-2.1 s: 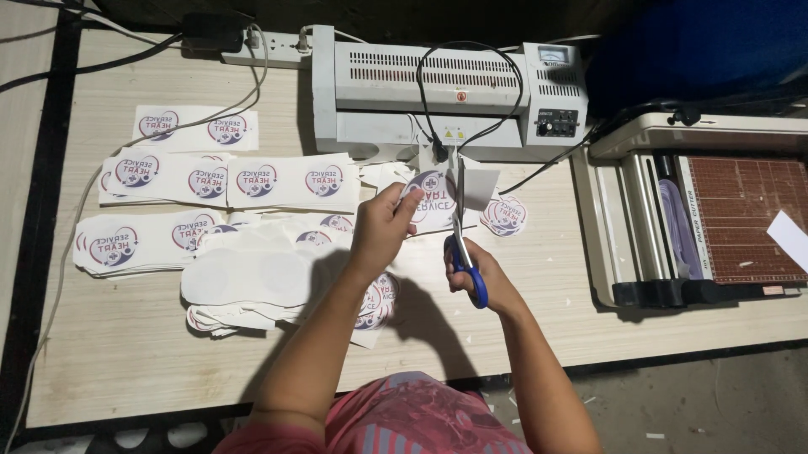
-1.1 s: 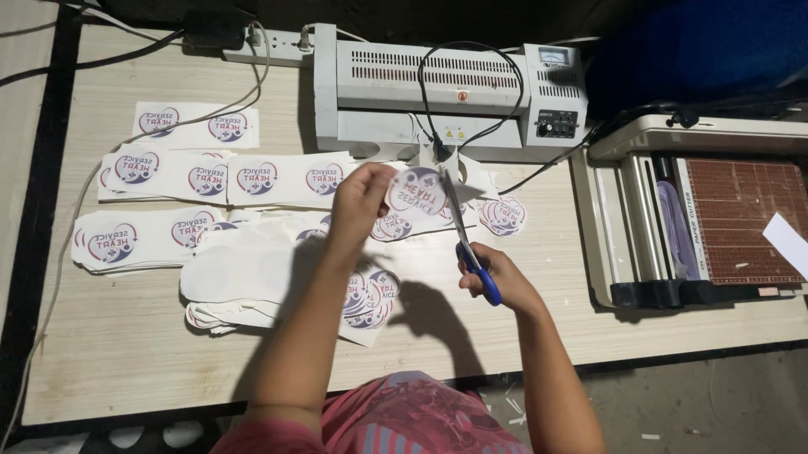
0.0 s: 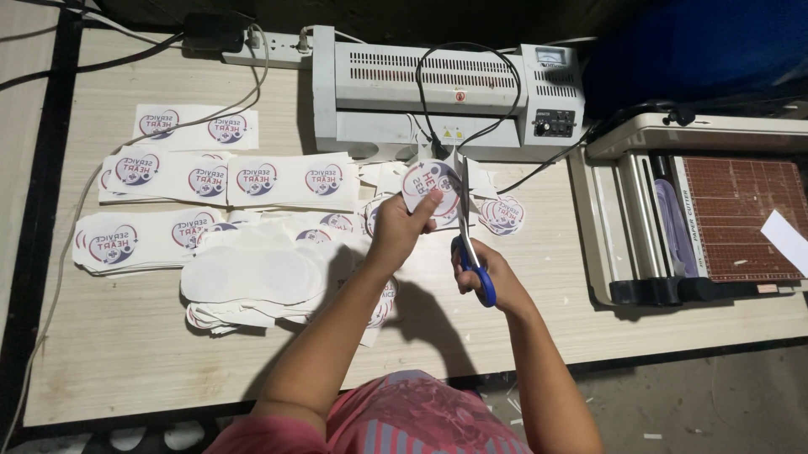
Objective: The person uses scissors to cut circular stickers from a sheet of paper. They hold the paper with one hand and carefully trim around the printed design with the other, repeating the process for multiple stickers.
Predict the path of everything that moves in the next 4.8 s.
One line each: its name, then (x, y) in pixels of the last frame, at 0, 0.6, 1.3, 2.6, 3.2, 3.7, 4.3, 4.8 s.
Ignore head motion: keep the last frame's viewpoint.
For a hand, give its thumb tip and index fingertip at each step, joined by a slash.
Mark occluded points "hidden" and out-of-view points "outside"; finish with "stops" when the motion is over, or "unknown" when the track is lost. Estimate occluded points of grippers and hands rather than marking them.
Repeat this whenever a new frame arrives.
blue-handled scissors: (465, 240) (464, 240) (485, 207) (438, 239) (443, 241) (452, 241) stops
round Heart Service sticker: (431, 189) (431, 193) (432, 213) (411, 191) (409, 189) (412, 195) (409, 200) (409, 208)
left hand: (439, 196)/(439, 210) (434, 197)/(432, 208) (436, 204)/(430, 206) (420, 188)/(422, 175) (419, 186)/(423, 175) (422, 194)/(428, 182) (420, 201)/(424, 187) (422, 209)/(426, 199)
right hand: (460, 279)/(456, 264) (463, 283)/(455, 264) (452, 229)/(460, 222) (437, 280)/(422, 261) (435, 276)/(435, 266) (458, 285)/(445, 266) (452, 288)/(450, 267) (454, 289)/(457, 267)

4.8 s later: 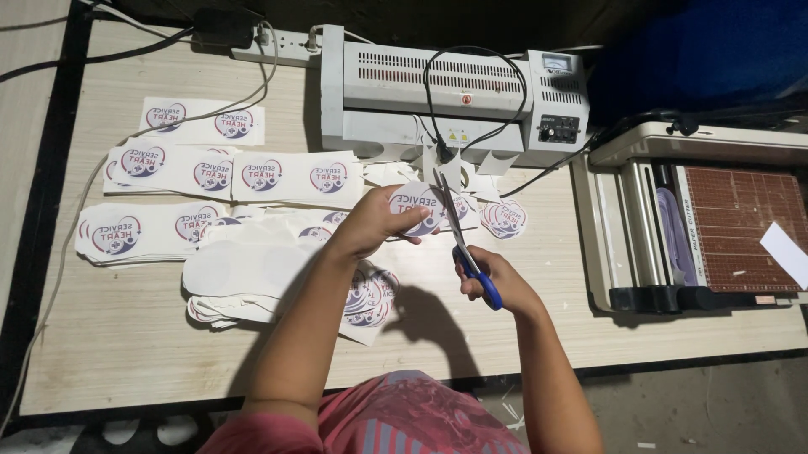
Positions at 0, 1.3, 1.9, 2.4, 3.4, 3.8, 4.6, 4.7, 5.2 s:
blue-handled scissors: (461, 245) (458, 257) (459, 253) (454, 248) (456, 243) (478, 205) (525, 205) (524, 203) (429, 218)
round Heart Service sticker: (414, 209) (398, 186) (417, 203) (434, 207) (421, 206) (438, 207) (501, 209) (501, 209) (512, 219)
left hand: (427, 211)/(432, 201) (398, 188)/(402, 185) (420, 202)/(419, 208) (434, 205)/(433, 210) (418, 205)/(415, 210) (430, 216)/(432, 217) (500, 243)/(503, 224) (501, 244)/(503, 224) (412, 234)/(413, 218)
right hand: (456, 291)/(459, 270) (450, 300)/(459, 284) (465, 301)/(453, 276) (470, 290)/(446, 276) (450, 277)/(451, 267) (455, 221)/(460, 218) (522, 223)/(532, 209) (522, 223)/(532, 210) (440, 237)/(440, 218)

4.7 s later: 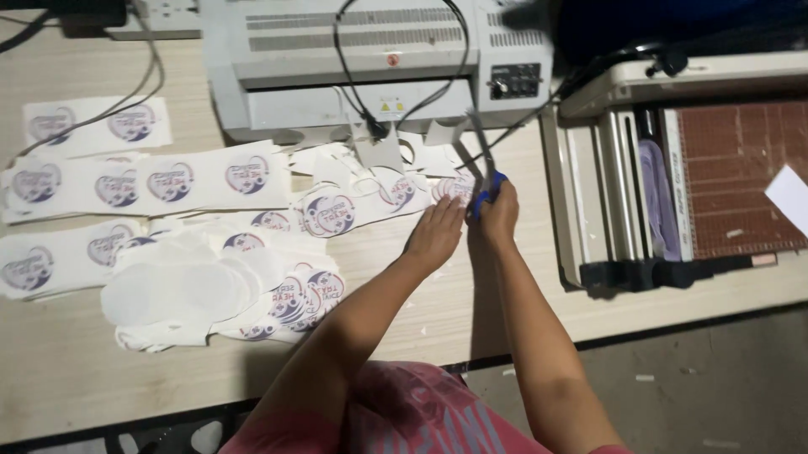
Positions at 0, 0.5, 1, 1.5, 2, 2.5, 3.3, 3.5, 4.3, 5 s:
blue-handled scissors: (486, 174) (366, 212) (366, 211) (446, 172) (436, 165) (434, 147) (427, 243) (380, 277) (364, 287) (365, 274)
round Heart Service sticker: (449, 193) (459, 212) stops
Heart Service sticker with paper border: (330, 214) (331, 207) (333, 199) (335, 191) (364, 207) (397, 254) (336, 190) (325, 187) (311, 203) (325, 198)
white paper piece with Heart Service logo: (394, 192) (396, 187) (399, 182) (401, 177) (407, 146) (388, 149) (364, 116) (341, 75) (351, 81) (382, 53)
left hand: (457, 229)/(459, 205) (344, 236)/(343, 217) (334, 230)/(341, 229) (321, 196)/(328, 190) (361, 237)/(346, 223) (381, 231)/(386, 224) (324, 203)/(325, 174) (314, 201)/(312, 177) (293, 221)/(295, 196) (311, 212)/(309, 188)
right hand: (485, 198)/(496, 182) (382, 232)/(378, 211) (381, 233)/(379, 218) (420, 172)/(430, 174) (401, 177)/(406, 172) (400, 187)/(410, 174) (415, 286)/(402, 244) (385, 345)/(363, 277) (367, 364)/(345, 283) (362, 344)/(354, 285)

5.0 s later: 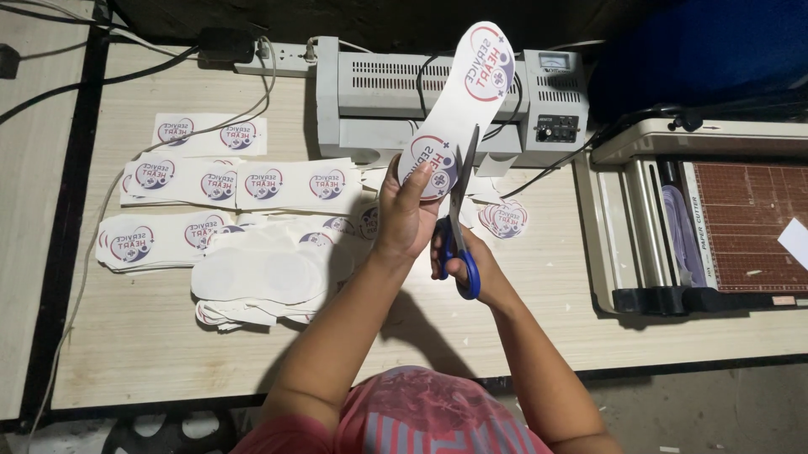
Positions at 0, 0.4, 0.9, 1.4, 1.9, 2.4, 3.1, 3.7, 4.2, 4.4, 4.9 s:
blue-handled scissors: (454, 224) (457, 232) (458, 232) (467, 232) stops
Heart Service sticker with paper border: (427, 168) (418, 168) (413, 168) (425, 180) (421, 179) (421, 190) (431, 185) (427, 177) (434, 183) (433, 184) (439, 195)
white paper piece with Heart Service logo: (481, 71) (491, 88) (506, 121) (521, 147) (508, 164) (505, 192) hidden hidden hidden hidden hidden
left hand: (425, 167)/(424, 151) (415, 167)/(415, 154) (413, 164)/(411, 163) (430, 177)/(425, 180) (415, 169)/(423, 175) (418, 178)/(421, 188) (433, 190)/(434, 186) (420, 183)/(420, 181) (426, 181)/(424, 172) (425, 180)/(425, 170) (433, 184)/(434, 172)
right hand: (455, 269)/(436, 244) (443, 264)/(445, 252) (441, 267)/(451, 256) (459, 264)/(458, 251) (454, 270)/(458, 257) (461, 274)/(460, 259) (474, 278)/(466, 259) (467, 280)/(470, 263) (479, 283)/(467, 264) (471, 281)/(470, 263) (480, 281)/(464, 264)

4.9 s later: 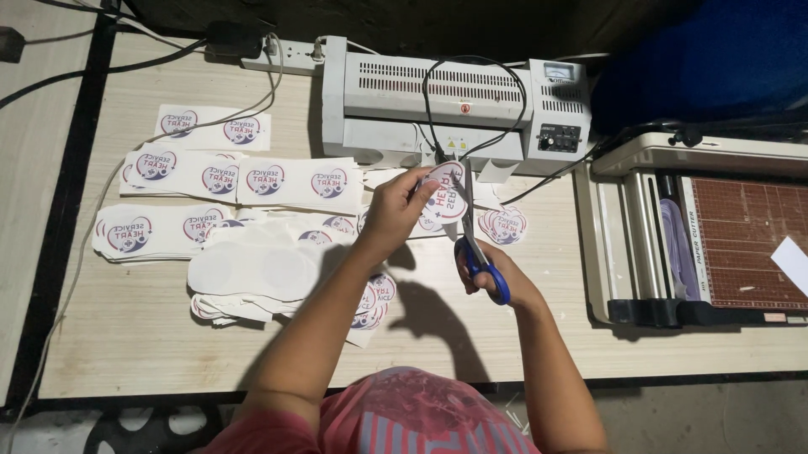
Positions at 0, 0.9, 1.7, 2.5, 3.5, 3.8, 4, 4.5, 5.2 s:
blue-handled scissors: (468, 237) (466, 238) (478, 241) (477, 244) (473, 248) (455, 236) (441, 234) (532, 214) (539, 202)
Heart Service sticker with paper border: (442, 195) (447, 200) (440, 211) (424, 215) (414, 208) (415, 181) (411, 185) (502, 214) (510, 218)
left hand: (436, 184)/(437, 172) (441, 190)/(445, 179) (435, 197)/(441, 189) (425, 203)/(428, 190) (408, 191)/(405, 184) (398, 169)/(393, 166) (397, 172)/(392, 158) (486, 222)/(480, 212) (505, 217)/(506, 211)
right hand: (480, 282)/(463, 266) (475, 277)/(456, 263) (483, 288)/(472, 263) (475, 290)/(477, 269) (470, 286)/(477, 273) (483, 260)/(447, 262) (466, 242)/(432, 259) (508, 214)/(518, 207) (532, 219)/(542, 211)

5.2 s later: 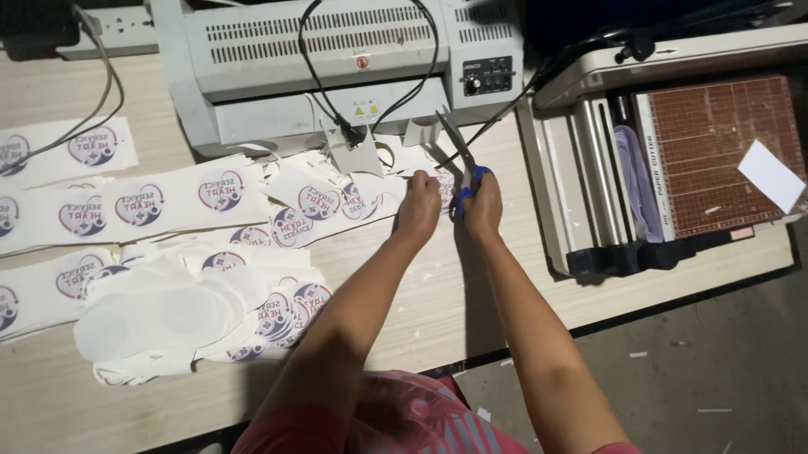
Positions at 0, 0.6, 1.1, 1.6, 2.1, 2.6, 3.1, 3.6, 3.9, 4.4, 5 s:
blue-handled scissors: (470, 170) (387, 196) (362, 197) (378, 189) (427, 197) (384, 259) (352, 289) (356, 288) (359, 285) (362, 284) (376, 272)
white paper piece with Heart Service logo: (318, 201) hidden hidden (340, 223) (346, 205) (311, 169) (335, 177) (320, 186) (324, 181) (327, 182) (333, 179)
left hand: (435, 194)/(435, 187) (326, 204)/(335, 187) (324, 208)/(327, 201) (316, 214)/(318, 205) (319, 228)/(320, 224) (291, 212)/(296, 199) (324, 231)/(328, 218) (324, 241)/(330, 224) (327, 235)/(329, 218) stops
right hand: (465, 193)/(475, 181) (376, 211)/(384, 206) (342, 220)/(356, 210) (350, 210)/(362, 200) (394, 217)/(403, 206) (377, 286)/(376, 273) (356, 346)/(338, 296) (363, 347)/(344, 297) (365, 346)/(347, 299) (366, 345)/(352, 299) (370, 328)/(375, 291)

